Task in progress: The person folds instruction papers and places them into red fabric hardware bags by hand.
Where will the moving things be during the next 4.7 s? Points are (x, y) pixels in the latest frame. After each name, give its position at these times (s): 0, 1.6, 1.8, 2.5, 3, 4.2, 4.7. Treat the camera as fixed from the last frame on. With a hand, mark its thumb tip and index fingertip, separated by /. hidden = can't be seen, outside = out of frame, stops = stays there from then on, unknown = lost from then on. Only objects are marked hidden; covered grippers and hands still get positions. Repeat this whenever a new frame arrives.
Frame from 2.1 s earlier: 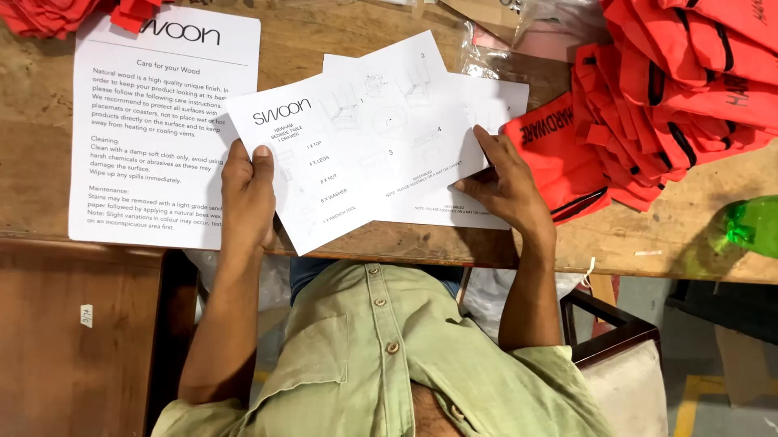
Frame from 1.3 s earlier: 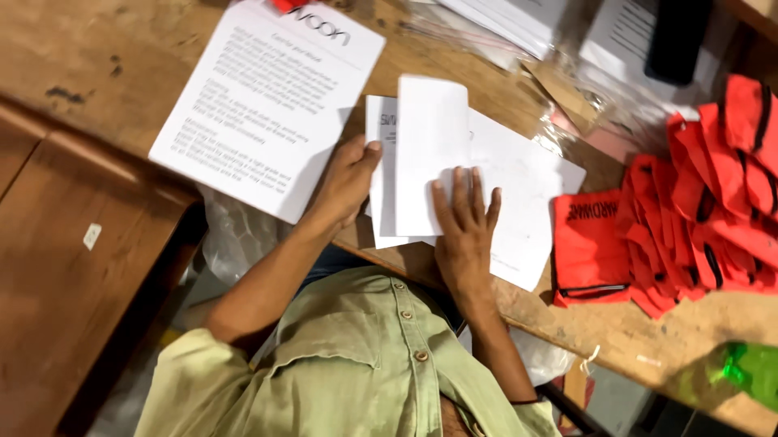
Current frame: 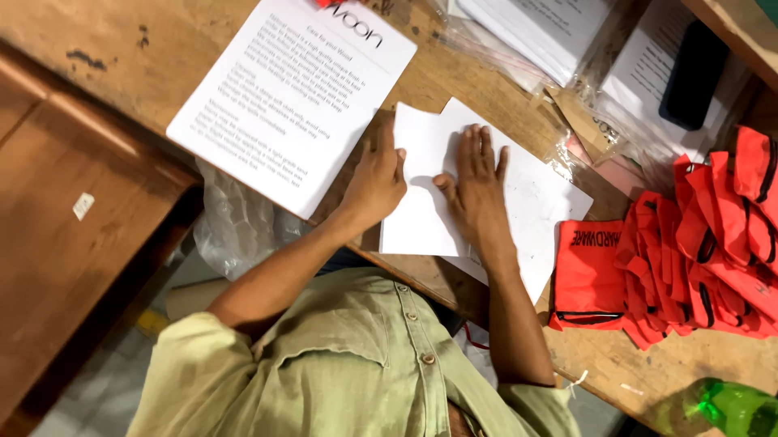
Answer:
folded white instruction sheets: (432, 182) (474, 185) (482, 179) (460, 158) (459, 161) (460, 158) (469, 160)
left hand: (403, 154)/(393, 112) (465, 145)/(499, 120) (466, 253)/(490, 211) (455, 237)/(460, 219) (457, 237)/(458, 217) (456, 235)/(468, 218) (473, 231)/(460, 223)
right hand: (432, 176)/(470, 131) (495, 223)/(488, 206) (505, 207)/(505, 192) (491, 215)/(473, 181) (476, 216)/(462, 185) (479, 216)/(460, 181) (524, 218)/(547, 172)

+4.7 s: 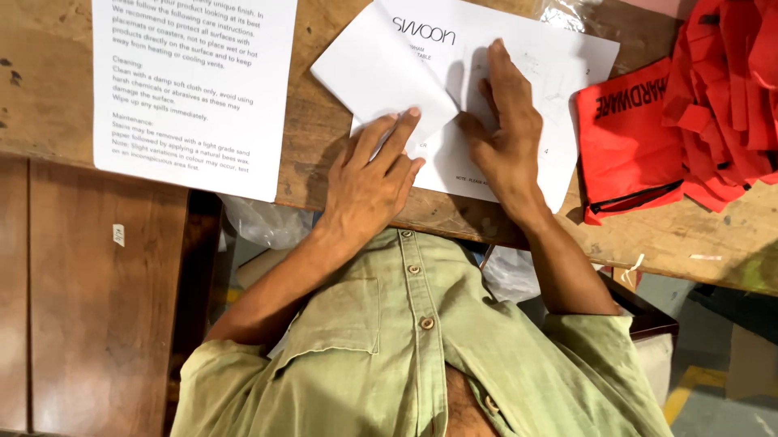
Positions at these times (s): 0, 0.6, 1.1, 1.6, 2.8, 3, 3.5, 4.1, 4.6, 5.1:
folded white instruction sheets: (383, 75) (382, 93) (377, 98) (379, 98) (379, 88) (390, 74) (388, 69) (378, 75) (381, 53) (434, 3)
red fabric hardware bag: outside outside outside outside outside outside outside outside outside (389, 66)
left hand: (418, 164)/(399, 160) (435, 164)/(422, 164) (434, 163)/(415, 166) (445, 167)/(408, 158) (391, 92)/(355, 73) (395, 85)/(363, 50) outside outside outside (377, 132)/(397, 114)
right hand: (482, 123)/(488, 53) (472, 168)/(463, 130) (470, 159)/(464, 117) (466, 166)/(462, 125) (462, 137)/(463, 117) (418, 107)/(447, 81) (414, 102)/(421, 90) (406, 105)/(402, 92) (425, 94)/(407, 75) (490, 66)/(452, 62)

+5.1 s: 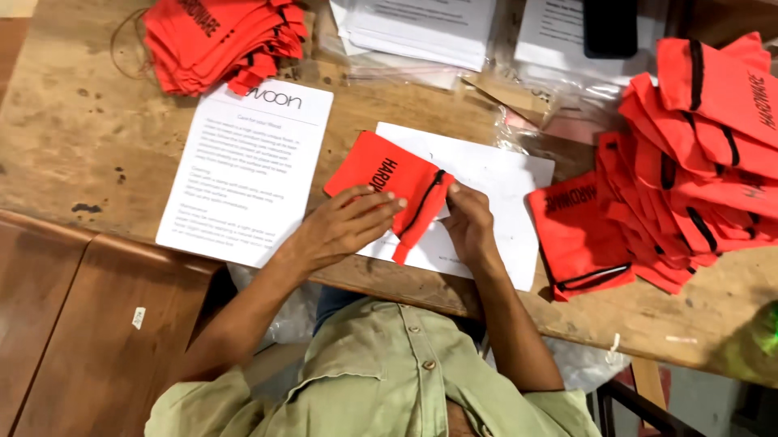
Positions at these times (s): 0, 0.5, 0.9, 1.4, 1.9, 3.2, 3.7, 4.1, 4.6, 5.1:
folded white instruction sheets: (419, 194) (419, 194) (419, 194) (419, 194) (527, 145) (448, 225) (428, 234) (424, 235) (426, 238) (435, 238)
red fabric hardware bag: (389, 185) (386, 181) (377, 167) (405, 172) (401, 167) (380, 166) (382, 156) (393, 150) (389, 150) (416, 160)
left hand: (376, 228)/(391, 216) (412, 211)/(414, 184) (426, 199)/(423, 185) (380, 220)/(380, 208) (432, 204)/(412, 184) (421, 189)/(413, 190) (427, 176)/(428, 170) (422, 189)/(430, 178) (410, 203)/(432, 181) (422, 212)/(435, 201)
right hand: (459, 185)/(433, 182) (445, 197)/(439, 204) (429, 208)/(428, 199) (462, 184)/(463, 184) (520, 170)/(533, 174) (469, 226)/(479, 202) (445, 237)/(448, 209) (443, 213)/(442, 218) (439, 199)/(453, 222) (461, 237)/(454, 242)

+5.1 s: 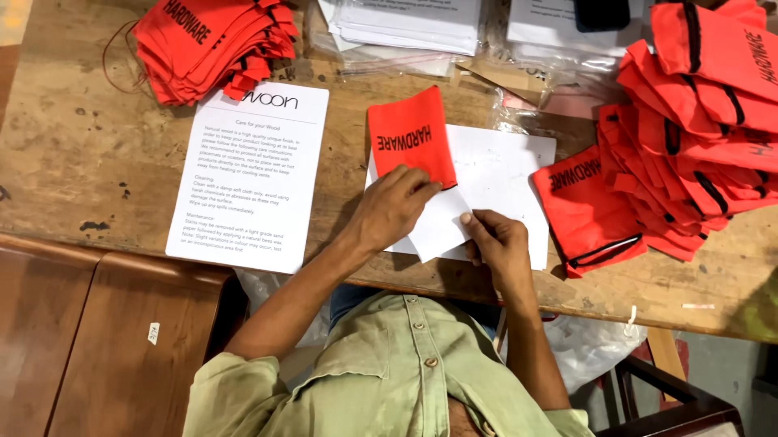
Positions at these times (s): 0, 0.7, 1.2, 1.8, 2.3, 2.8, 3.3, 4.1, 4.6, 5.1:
folded white instruction sheets: (438, 221) (458, 198) (463, 197) (452, 202) hidden hidden hidden hidden hidden hidden
red fabric hardware bag: (411, 142) (419, 132) (421, 148) (426, 168) (459, 153) (739, 104) (714, 126) hidden hidden hidden
white assembly instruction sheet: (474, 192) (474, 192) (474, 192) (474, 192) (474, 192) (474, 192) (474, 192) (449, 205) (446, 202) (476, 161)
left hand: (422, 195)/(435, 183) (425, 196)/(436, 174) (439, 205)/(447, 182) (446, 227)/(452, 185) (423, 220)/(452, 211) (449, 248)/(459, 226) (434, 220)/(436, 203) (341, 210)/(338, 195) (342, 214)/(338, 197) (375, 417)/(393, 379)
right hand: (464, 217)/(458, 223) (469, 212)/(470, 191) (463, 213)/(471, 191) (442, 209)/(440, 210) (466, 205)/(493, 170) (725, 131)/(767, 108) (617, 416)/(617, 329) (406, 270)/(407, 227) (417, 252)/(411, 240) (479, 169)/(497, 156)

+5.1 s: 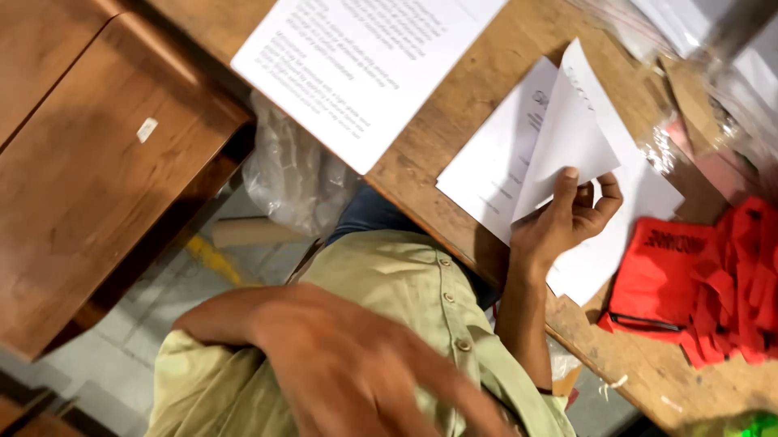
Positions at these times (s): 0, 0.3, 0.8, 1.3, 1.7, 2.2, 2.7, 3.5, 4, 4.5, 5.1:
white assembly instruction sheet: (577, 164) (568, 157) (576, 158) (580, 160) (592, 102) (457, 143) (445, 135) (506, 162) (536, 138) (506, 151) (496, 128)
white wood care sheet: (371, 49) (371, 49) (371, 49) (363, 45) (430, 125) (431, 155) hidden hidden hidden (502, 164) (475, 151)
left hand: (415, 393)/(457, 366) (362, 173)/(429, 144) (328, 157)/(372, 122) (333, 128)/(340, 118) (318, 175)/(338, 172) (332, 167)/(338, 163) (335, 137)/(310, 106) (336, 140)/(357, 123) (406, 100)/(407, 93) (426, 117)/(415, 96) (415, 92)/(416, 98)
right hand: (578, 175)/(602, 172) (556, 167)/(583, 161) (555, 169)/(580, 163) (558, 168)/(585, 163) (539, 153)/(550, 141) (372, 177)/(360, 146) (366, 194)/(356, 166) (557, 169)/(657, 142) (610, 168)/(649, 145) (616, 154)/(624, 134) (616, 188)/(631, 171)

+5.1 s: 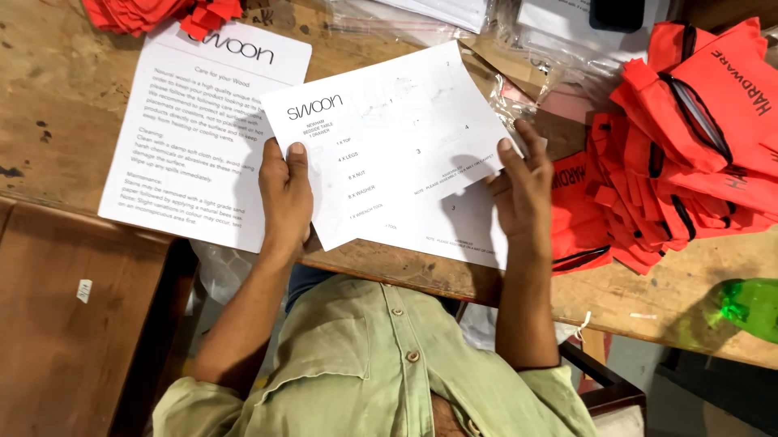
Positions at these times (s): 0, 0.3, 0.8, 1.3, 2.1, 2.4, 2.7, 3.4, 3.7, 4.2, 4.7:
white assembly instruction sheet: (383, 140) (362, 146) (345, 166) (340, 174) (384, 190) (388, 185) (387, 190) (399, 195) (423, 127) (412, 125) (404, 135)
white wood care sheet: (368, 168) (359, 167) (345, 166) (340, 174) (384, 190) (388, 185) (387, 190) (399, 195) (423, 127) (412, 125) (404, 135)
left hand: (298, 144)/(305, 147) (289, 148)/(310, 149) (296, 150)/(324, 161) (305, 153)/(325, 172) (335, 184)/(334, 126) (337, 183)/(335, 126) (337, 183)/(338, 124) (361, 166)/(380, 120) (429, 211)/(440, 163) (409, 235)/(405, 196) (409, 225)/(407, 197)
right hand: (504, 142)/(513, 121) (433, 173)/(446, 130) (383, 224)/(337, 201) (364, 255)/(357, 181) (388, 183)/(406, 139) (410, 262)/(427, 221) (394, 148)/(415, 107) (447, 213)/(456, 178) (446, 157)/(440, 163) (457, 159)/(473, 121) (460, 183)/(429, 145)

